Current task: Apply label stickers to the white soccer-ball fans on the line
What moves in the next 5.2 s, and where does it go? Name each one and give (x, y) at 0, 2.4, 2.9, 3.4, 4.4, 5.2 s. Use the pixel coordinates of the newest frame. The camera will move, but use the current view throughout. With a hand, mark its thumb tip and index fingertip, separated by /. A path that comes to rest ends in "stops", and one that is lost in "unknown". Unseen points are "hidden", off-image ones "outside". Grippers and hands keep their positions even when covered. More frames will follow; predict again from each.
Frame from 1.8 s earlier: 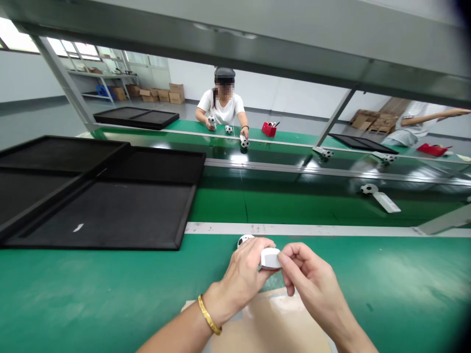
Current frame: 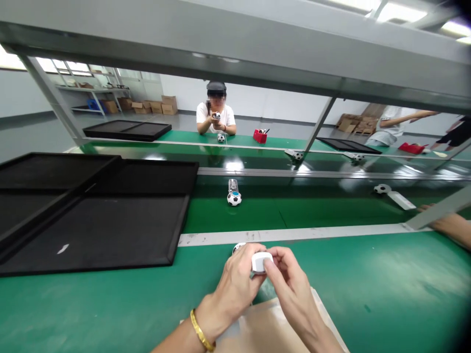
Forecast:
white soccer-ball fan: (258, 261) (368, 195) stops
white soccer-ball fan: (234, 192) (264, 216) (279, 232) (301, 257) (283, 249) (286, 253)
small grey label sticker: hidden hidden hidden (350, 311) (290, 251) (290, 256)
left hand: (264, 270)/(268, 254) (280, 215)/(273, 212) unknown
right hand: (268, 260)/(265, 259) (326, 319)/(325, 319) (337, 321)/(335, 329) (366, 313)/(359, 321) (299, 245)/(300, 255) (299, 250)/(301, 259)

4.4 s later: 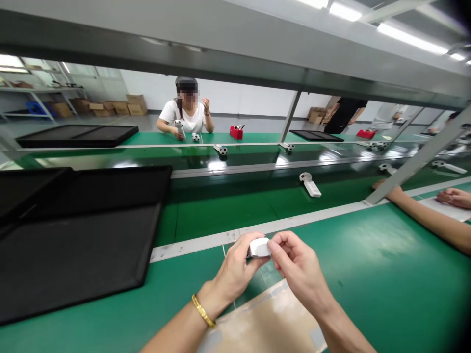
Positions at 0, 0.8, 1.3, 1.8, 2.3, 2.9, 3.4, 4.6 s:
white soccer-ball fan: (258, 247) (261, 252) (261, 251) (261, 252) (261, 252) (263, 252) (261, 249) (262, 195)
stack of tan sticker sheets: (261, 326) (261, 326) (261, 326) (261, 326) (261, 326) (261, 326) (261, 326) (265, 345)
left hand: (268, 257)/(266, 239) (271, 262)/(268, 242) (272, 262)/(269, 242) (273, 262)/(269, 243) (272, 262)/(270, 243) (270, 258)/(270, 244) (269, 258)/(270, 240) (301, 303)/(296, 298)
right hand: (270, 241)/(273, 251) (271, 246)/(274, 255) (272, 246)/(274, 255) (271, 246)/(273, 255) (271, 248)/(273, 256) (277, 239)/(271, 240) (275, 239)/(267, 244) (330, 332)/(320, 326)

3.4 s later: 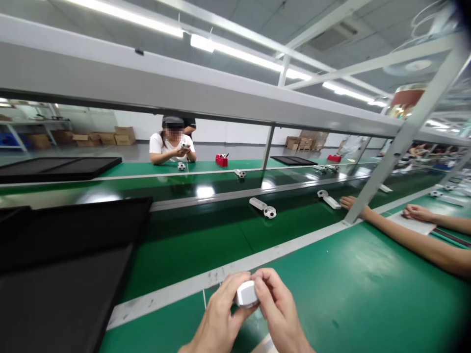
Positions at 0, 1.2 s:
white soccer-ball fan: (246, 293) (247, 225)
stack of tan sticker sheets: (263, 346) outside
left hand: (255, 304)/(254, 280) outside
right hand: (259, 279)/(252, 285) outside

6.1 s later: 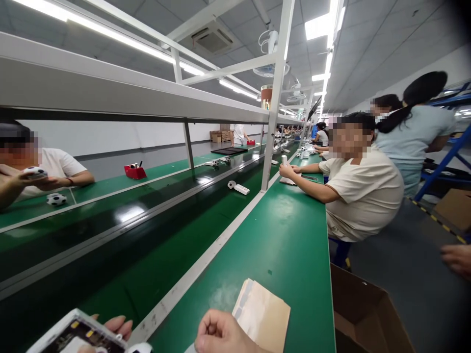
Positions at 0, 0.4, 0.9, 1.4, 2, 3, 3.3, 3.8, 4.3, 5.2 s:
small grey label sticker: (191, 349) (194, 348) outside outside outside outside outside outside outside outside
right hand: (195, 346)/(197, 339) (194, 335)/(204, 333) outside outside outside outside outside outside outside outside

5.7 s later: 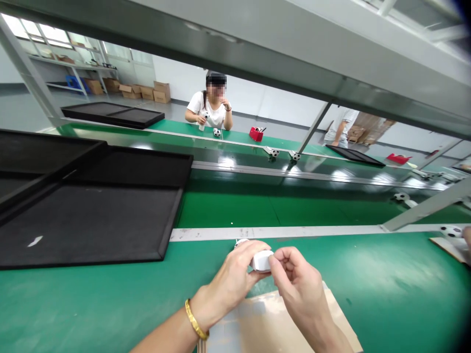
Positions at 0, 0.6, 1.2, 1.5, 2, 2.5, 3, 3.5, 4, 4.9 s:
white soccer-ball fan: (260, 259) (261, 258) (263, 256) (265, 255) (277, 254) (272, 257) (270, 260) (267, 260) stops
small grey label sticker: (264, 263) (264, 262) (262, 259) (265, 257) (267, 255) (267, 261) (285, 269) (272, 265) stops
left hand: (275, 273)/(273, 254) (274, 270)/(274, 253) (265, 265)/(271, 250) (263, 261)/(269, 246) (262, 258)/(263, 242) (268, 266)/(270, 251) (275, 271)/(276, 253) (278, 272)/(278, 255) stops
right hand: (272, 258)/(273, 268) (274, 258)/(272, 260) (271, 261)/(267, 253) (277, 262)/(271, 252) (280, 253)/(273, 257) (281, 263)/(281, 272) (298, 265)/(299, 278) (282, 257)/(283, 269) stops

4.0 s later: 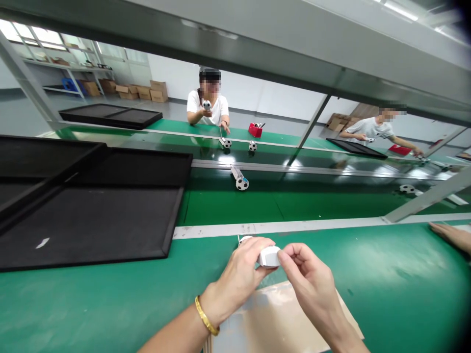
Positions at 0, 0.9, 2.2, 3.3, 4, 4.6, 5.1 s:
white soccer-ball fan: (267, 255) (267, 256) (268, 255) (272, 184) (291, 192) stops
white soccer-ball fan: (240, 178) (240, 178) (240, 178) (297, 174) (306, 176) (245, 228) (258, 233)
left hand: (280, 265)/(278, 249) (280, 267)/(278, 250) (280, 267)/(278, 250) (247, 203)/(258, 197) unknown
right hand: (281, 253)/(282, 261) (280, 253)/(281, 260) (279, 255)/(279, 257) (295, 183)/(300, 178) (300, 182)/(303, 181) (283, 293)/(276, 292) (275, 299)/(268, 295)

